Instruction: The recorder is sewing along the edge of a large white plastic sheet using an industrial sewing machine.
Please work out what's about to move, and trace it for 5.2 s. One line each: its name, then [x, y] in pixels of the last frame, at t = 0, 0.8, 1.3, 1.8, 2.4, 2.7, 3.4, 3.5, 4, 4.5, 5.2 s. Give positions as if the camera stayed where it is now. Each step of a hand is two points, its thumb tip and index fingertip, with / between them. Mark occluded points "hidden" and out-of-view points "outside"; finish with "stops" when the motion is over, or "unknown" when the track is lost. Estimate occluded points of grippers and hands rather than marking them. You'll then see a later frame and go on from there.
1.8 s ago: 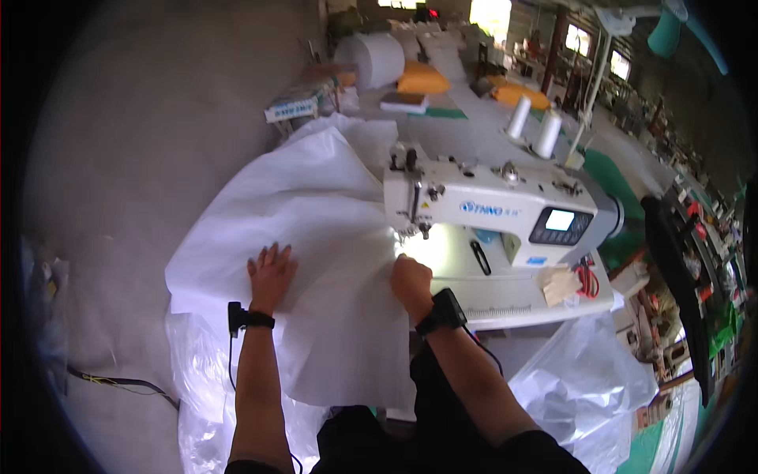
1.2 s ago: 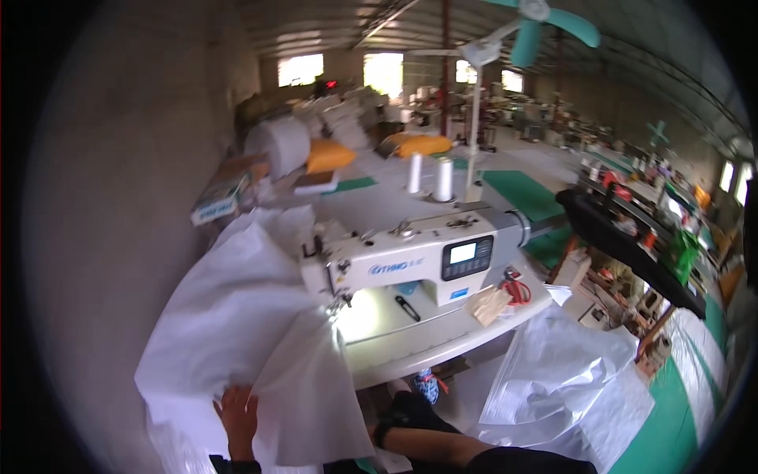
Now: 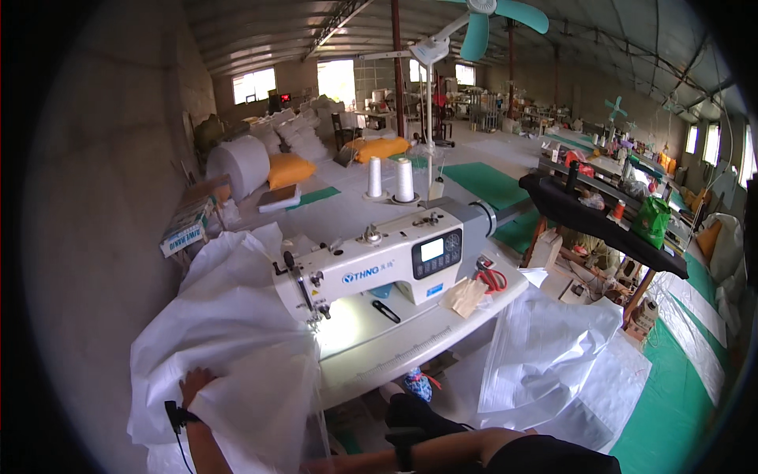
large white plastic sheet: [231, 361] [269, 422] [266, 424] [268, 429] [275, 440] [269, 434] [268, 445] [265, 448] [267, 445] [253, 421] [249, 401]
left hand: [213, 379]/[207, 372] [232, 408]/[219, 391] [355, 443]/[338, 427] [347, 444]/[343, 450] [306, 427]/[304, 430] [349, 443]/[343, 448] [354, 445]/[349, 450] [356, 450]/[350, 456] [372, 451]/[367, 453] [360, 440]/[358, 444] [262, 418]/[245, 405]
right hand: outside/[297, 472] [406, 470]/outside [387, 450]/[386, 441] outside [340, 438]/[327, 427] outside outside outside [354, 381]/[359, 379] [338, 376]/[339, 357] [351, 396]/[345, 369]

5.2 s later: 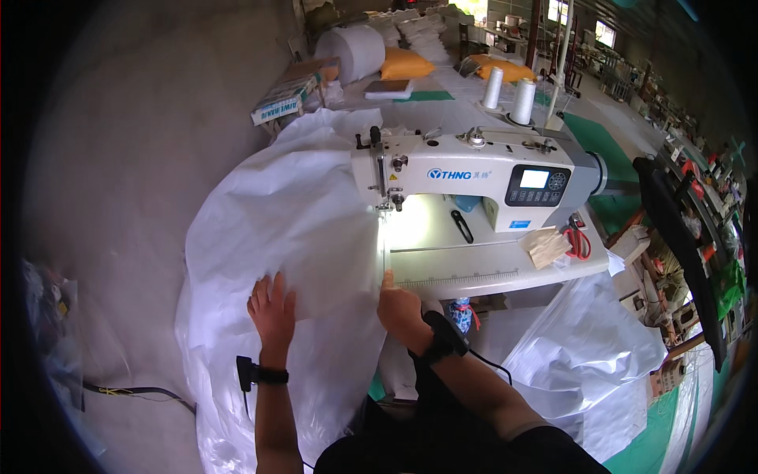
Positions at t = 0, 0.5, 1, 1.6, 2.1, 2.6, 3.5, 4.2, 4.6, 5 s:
large white plastic sheet: [284, 273] [288, 262] [291, 258] [288, 257] [254, 287] [278, 297] [279, 277] [282, 303] [284, 304] [287, 277]
left hand: [290, 294]/[278, 276] [279, 256]/[272, 244] [280, 241]/[273, 231] [244, 284]/[237, 257] [129, 272]/[132, 258] [405, 416]/[400, 411] [303, 254]/[301, 232] [358, 345]/[354, 326] [311, 300]/[301, 283] [298, 258]/[294, 249]
right hand: [389, 300]/[395, 270] [389, 274]/[392, 253] [389, 250]/[391, 243] [389, 249]/[389, 244] [390, 241]/[393, 236] [379, 339]/[376, 345] [302, 355]/[294, 353] [365, 371]/[354, 379] [370, 398]/[358, 393] [313, 404]/[303, 385]

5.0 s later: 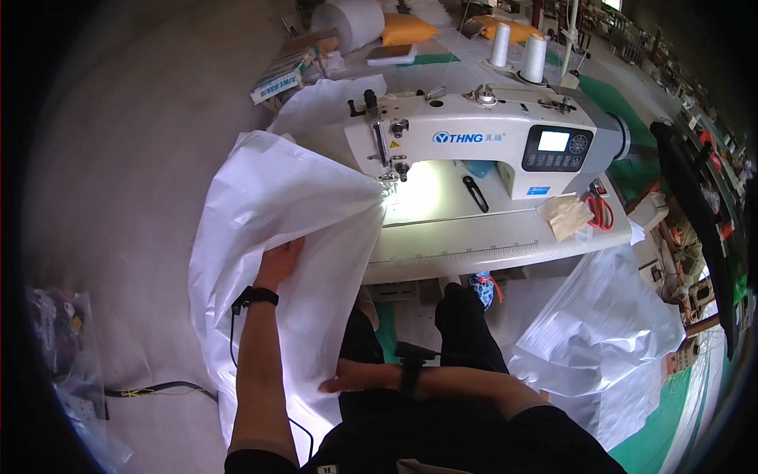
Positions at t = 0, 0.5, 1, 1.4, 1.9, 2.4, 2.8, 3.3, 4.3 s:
large white plastic sheet: [290, 261] [296, 286] [295, 297] [297, 296] [295, 296] [295, 308] [285, 301] [290, 292] [293, 297]
left hand: [302, 239]/[298, 229] [318, 257]/[314, 248] [363, 320]/[359, 317] [399, 344]/[391, 340] [280, 320]/[281, 293] [377, 374]/[381, 363] [396, 310]/[389, 307] [378, 217]/[382, 213] [395, 241]/[394, 228]
right hand: [325, 393]/[315, 372] [383, 356]/[385, 345] [392, 308]/[390, 300] [395, 304]/[390, 308] [391, 321]/[379, 320] [387, 332]/[378, 330] [408, 320]/[413, 316] [400, 211]/[407, 208] [398, 209]/[400, 214]

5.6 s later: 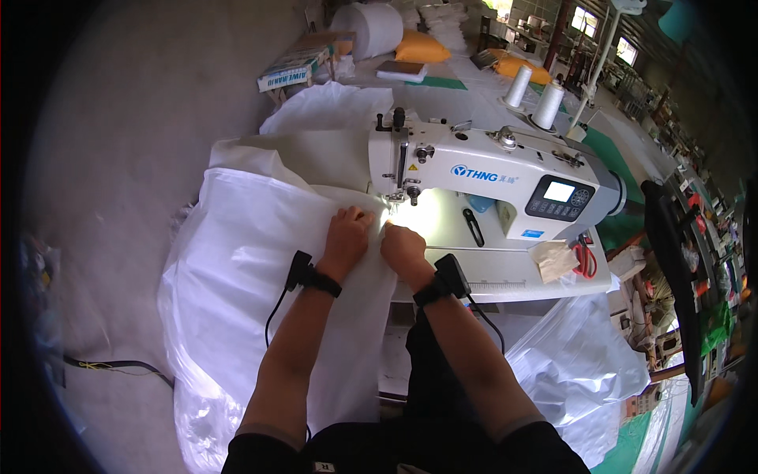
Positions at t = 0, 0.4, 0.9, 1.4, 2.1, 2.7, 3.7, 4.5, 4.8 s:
large white plastic sheet: [270, 296] [272, 308] [269, 321] [270, 331] [270, 322] [283, 288] [264, 264] [262, 217] [262, 219]
left hand: [362, 226]/[372, 216] [382, 314]/[372, 309] [359, 335]/[354, 331] [365, 356]/[362, 353] [392, 368]/[386, 366] [338, 318]/[332, 306] [283, 269]/[278, 253] [250, 192]/[258, 191] [227, 225]/[227, 223]
right hand: [388, 237]/[389, 235] [377, 346]/[372, 339] [307, 382]/[289, 379] [367, 387]/[362, 381] [387, 270]/[393, 255] [392, 285]/[402, 259] [372, 322]/[367, 309] [289, 233]/[292, 225] [284, 228]/[287, 221]

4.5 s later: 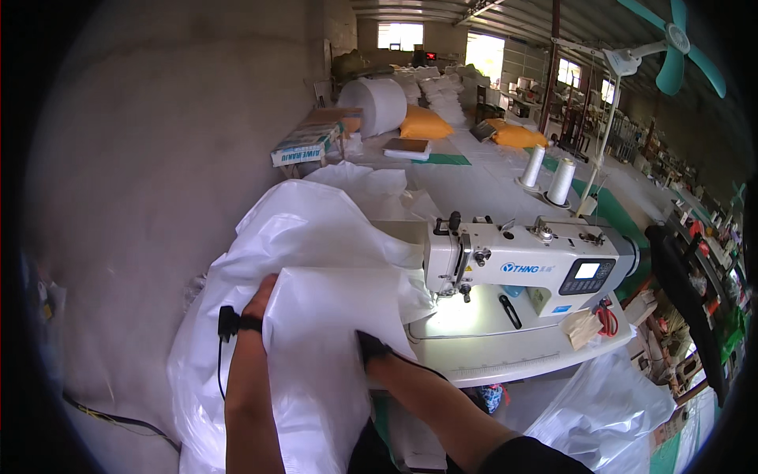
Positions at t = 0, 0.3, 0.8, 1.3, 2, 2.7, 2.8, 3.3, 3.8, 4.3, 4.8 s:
large white plastic sheet: [302, 308] [304, 311] [314, 375] [308, 411] [309, 405] [310, 411] [318, 418] [333, 407] [340, 388] [358, 382] [340, 364]
left hand: [293, 284]/[299, 282] [269, 316]/[266, 313] [277, 343]/[271, 332] [372, 434]/[363, 419] [379, 456]/[374, 442] [265, 462]/[259, 459] outside/[321, 468] [372, 322]/[362, 303] [369, 380]/[360, 374] [396, 340]/[387, 333] [405, 314]/[409, 298]
right hand: [329, 324]/[330, 316] [326, 320]/[326, 312] [359, 465]/[342, 461] [383, 464]/[374, 462] [398, 447]/[391, 448] outside outside outside/[407, 470] [419, 456]/[415, 440] [450, 406]/[449, 405] [432, 335]/[438, 330]

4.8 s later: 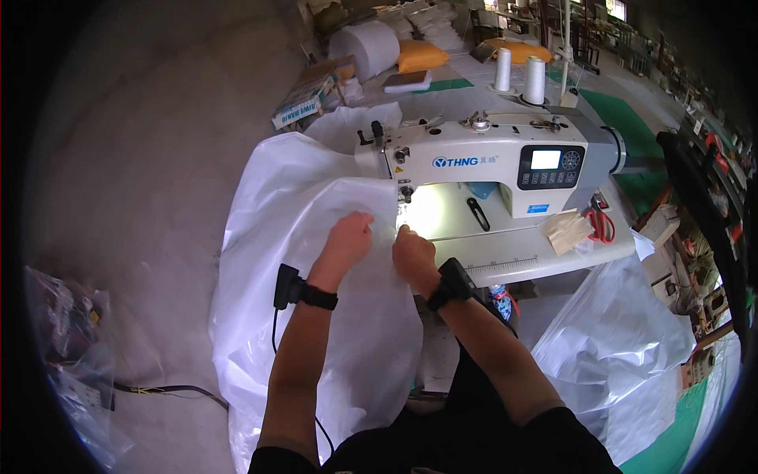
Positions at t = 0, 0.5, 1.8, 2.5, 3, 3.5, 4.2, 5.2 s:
large white plastic sheet: [314, 278] [316, 269] [317, 289] [323, 281] [326, 278] [322, 272] [323, 289] [310, 322]
left hand: [363, 225]/[366, 210] [392, 236]/[393, 232] [366, 270]/[366, 260] [351, 248]/[350, 231] [377, 237]/[377, 227] [396, 258]/[403, 247] [344, 323]/[338, 320] [388, 379]/[384, 379]
right hand: [399, 244]/[406, 239] [404, 239]/[411, 243] [394, 299]/[387, 304] [410, 315]/[417, 318] [407, 279]/[408, 281] [411, 286]/[416, 262] [412, 293]/[416, 276] [416, 354]/[410, 357]

